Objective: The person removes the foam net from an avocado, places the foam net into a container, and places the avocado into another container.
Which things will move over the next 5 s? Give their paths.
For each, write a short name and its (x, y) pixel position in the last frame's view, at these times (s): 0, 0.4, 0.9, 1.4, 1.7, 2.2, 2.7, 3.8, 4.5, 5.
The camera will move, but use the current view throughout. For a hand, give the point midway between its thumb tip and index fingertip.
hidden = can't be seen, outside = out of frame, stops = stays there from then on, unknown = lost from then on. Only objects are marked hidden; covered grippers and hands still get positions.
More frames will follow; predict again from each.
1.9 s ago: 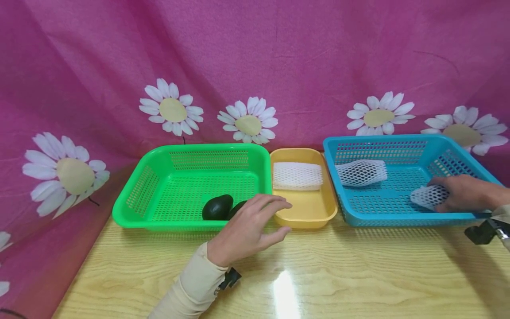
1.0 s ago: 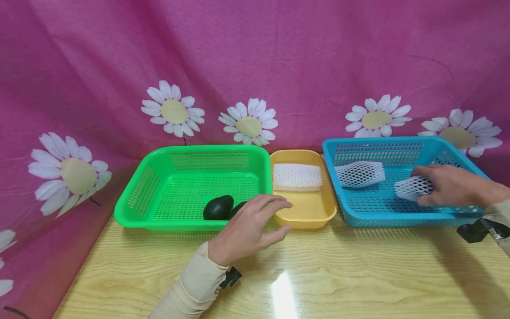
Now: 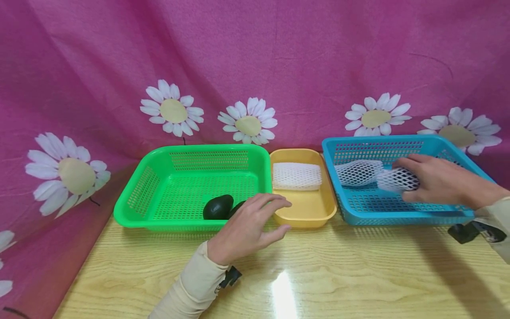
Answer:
dark avocado: (403, 180) (395, 179) (382, 181) (370, 187) (361, 193) (344, 212) (333, 228) (320, 249) (313, 252) (312, 251)
white foam net: (398, 180) (389, 179) (376, 181) (365, 187) (356, 193) (339, 212) (329, 228) (317, 249) (310, 252) (310, 251)
left hand: (292, 214) (292, 214) (293, 214) (293, 215) (293, 216) (294, 218) (302, 231) (301, 249) (298, 251) (293, 257)
right hand: (391, 181) (383, 181) (370, 184) (359, 189) (351, 193) (335, 210) (325, 226) (312, 247) (303, 250) (303, 249)

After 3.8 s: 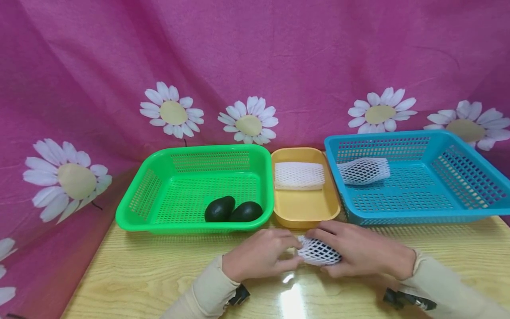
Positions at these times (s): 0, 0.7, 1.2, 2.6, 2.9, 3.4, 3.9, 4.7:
dark avocado: (324, 251) (316, 253) (315, 253) (318, 250) (320, 250) (321, 249) (318, 250) (310, 251)
left hand: (304, 251) (301, 253) (295, 259) (297, 259) (299, 258) (295, 253) (299, 247) (301, 251)

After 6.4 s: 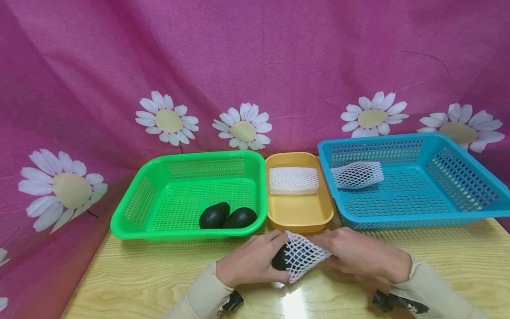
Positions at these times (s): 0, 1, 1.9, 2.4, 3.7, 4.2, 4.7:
right hand: (312, 252) (306, 248) (308, 254) (314, 254) (315, 257) (317, 247) (321, 242)

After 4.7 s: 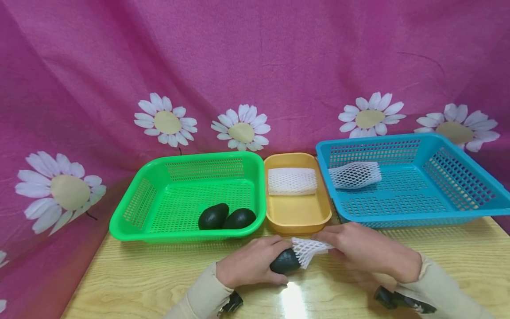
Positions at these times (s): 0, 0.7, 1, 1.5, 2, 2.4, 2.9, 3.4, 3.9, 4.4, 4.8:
white foam net: (310, 250) (315, 237) (311, 236) (306, 229) (297, 210) (293, 189) (286, 178) (285, 180) (284, 187) (286, 194) (288, 200)
right hand: (319, 241) (328, 231) (326, 229) (318, 222) (310, 203) (305, 185) (296, 174) (295, 177) (289, 188) (290, 199) (287, 208)

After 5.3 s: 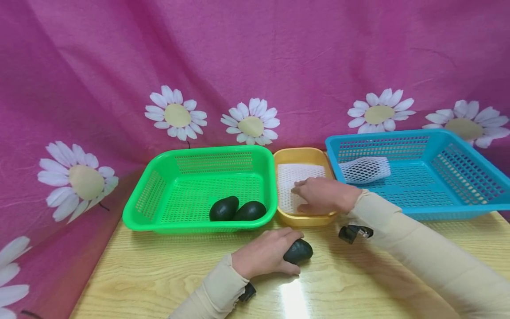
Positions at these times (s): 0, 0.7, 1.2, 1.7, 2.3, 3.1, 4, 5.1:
dark avocado: (296, 252) (297, 253) (296, 254) (296, 248) (280, 227) (246, 208) (208, 194) (192, 200)
left hand: (302, 249) (303, 250) (304, 250) (304, 245) (290, 226) (255, 208) (220, 192) (203, 197)
right hand: (296, 199) (304, 204) (305, 206) (301, 202) (301, 195) (287, 189) (275, 190) (272, 189)

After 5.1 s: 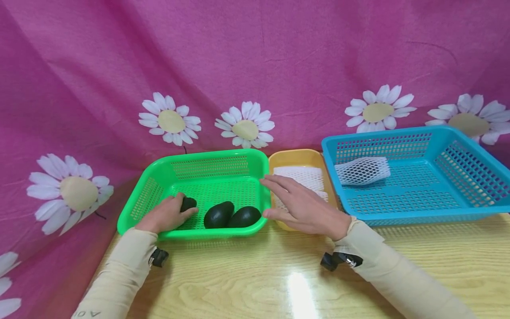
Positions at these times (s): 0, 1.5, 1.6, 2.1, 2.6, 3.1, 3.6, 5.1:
dark avocado: (185, 207) (183, 219) stops
left hand: (198, 203) (201, 192) (204, 191) (227, 193) (245, 204) (264, 212) (277, 215) (299, 209)
right hand: (266, 194) (291, 189) (294, 187) (314, 178) (329, 173) (339, 171) (347, 168) (355, 171)

